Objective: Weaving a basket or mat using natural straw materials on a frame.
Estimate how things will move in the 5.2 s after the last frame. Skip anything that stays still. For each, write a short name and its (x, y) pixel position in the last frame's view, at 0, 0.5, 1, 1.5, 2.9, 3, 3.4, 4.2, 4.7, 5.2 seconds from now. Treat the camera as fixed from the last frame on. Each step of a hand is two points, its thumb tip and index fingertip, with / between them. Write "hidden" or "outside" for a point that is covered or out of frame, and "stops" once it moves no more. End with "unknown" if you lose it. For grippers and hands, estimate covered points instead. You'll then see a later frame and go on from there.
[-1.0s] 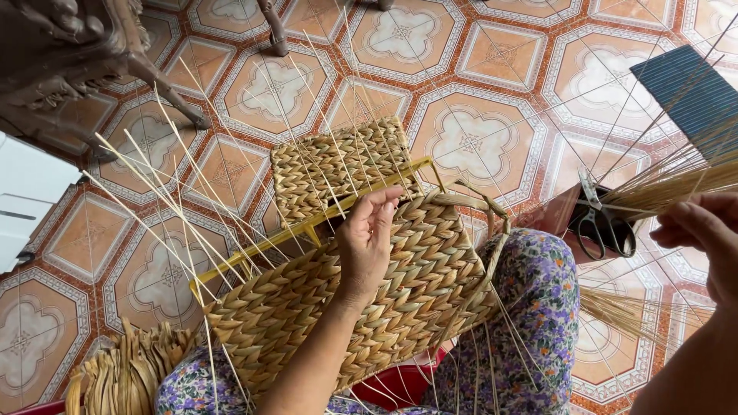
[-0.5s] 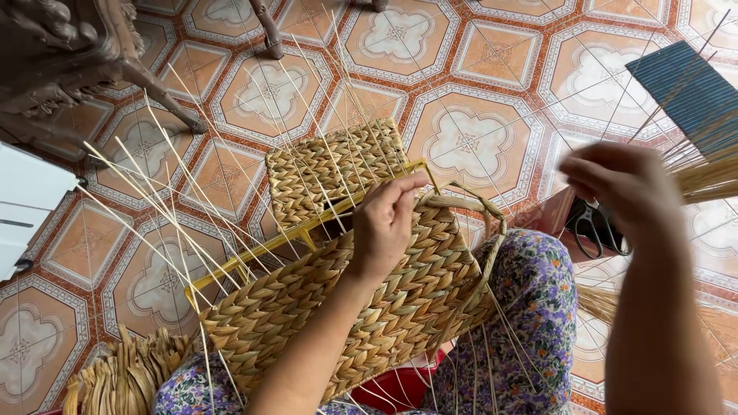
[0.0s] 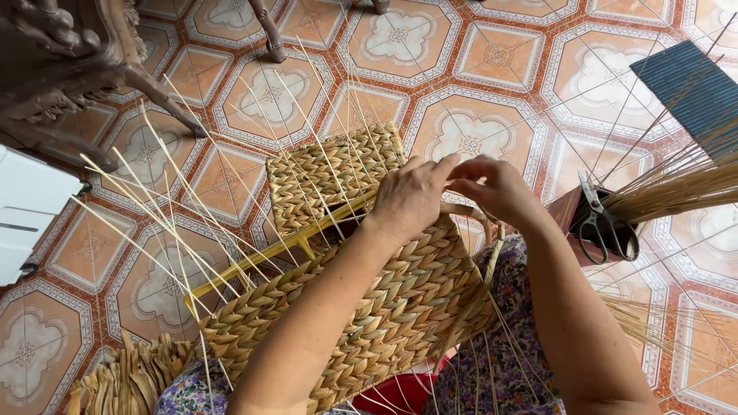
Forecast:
woven straw basket on yellow frame: (348, 302) (344, 299) (344, 305) (341, 306) (336, 309) (338, 309) (337, 308) (337, 305) (336, 310) (326, 313)
thick straw weaving strand: (494, 259) (514, 219) (446, 182) (454, 176) (349, 284) (385, 290) (378, 299) (388, 298) (396, 293) (314, 272)
thick straw weaving strand: (461, 210) (461, 210) (444, 210) (442, 209) (393, 242) (404, 248) (416, 272) (347, 193) (377, 225) (349, 223)
left hand: (434, 177)/(454, 150) (454, 186)/(438, 184) (425, 178)/(432, 182) (434, 204)/(441, 178) (388, 271)/(390, 261) (391, 278)/(397, 260) (409, 330)/(420, 312) (347, 222)/(307, 173) (375, 252)/(352, 235) (323, 244)/(323, 226)
right hand: (452, 186)/(450, 177) (499, 178)/(494, 161) (454, 214)/(452, 199) (441, 195)/(439, 182) (435, 204)/(419, 182) (429, 210)/(413, 187) (416, 203)/(409, 191) (408, 197)/(409, 191) (415, 194)/(421, 189) (392, 220)/(381, 201)

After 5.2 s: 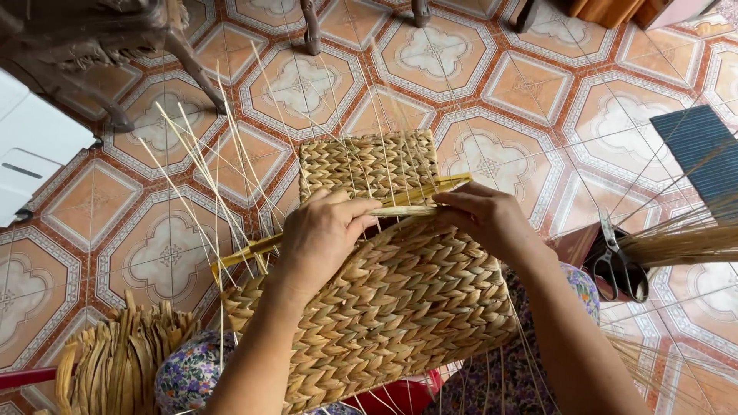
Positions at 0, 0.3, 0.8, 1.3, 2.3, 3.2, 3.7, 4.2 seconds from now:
thick straw weaving strand: (367, 250) (360, 253) (432, 129) (331, 219) hidden (292, 249) (392, 225) (432, 133)
thick straw weaving strand: (401, 211) (402, 218) hidden hidden (337, 149) (404, 246) hidden hidden
left hand: (376, 226)/(378, 209) (369, 232)/(368, 219) (436, 200)/(427, 171) (411, 223)/(412, 206) (420, 221)/(416, 203) (393, 241)/(387, 221) (375, 243)/(383, 226) (413, 203)/(411, 180)
right hand: (444, 215)/(435, 195) (440, 216)/(435, 194) (455, 199)/(453, 194) (441, 207)/(436, 203) (434, 204)/(435, 195) (433, 199)/(440, 194) (420, 227)/(414, 207) (436, 204)/(433, 197)

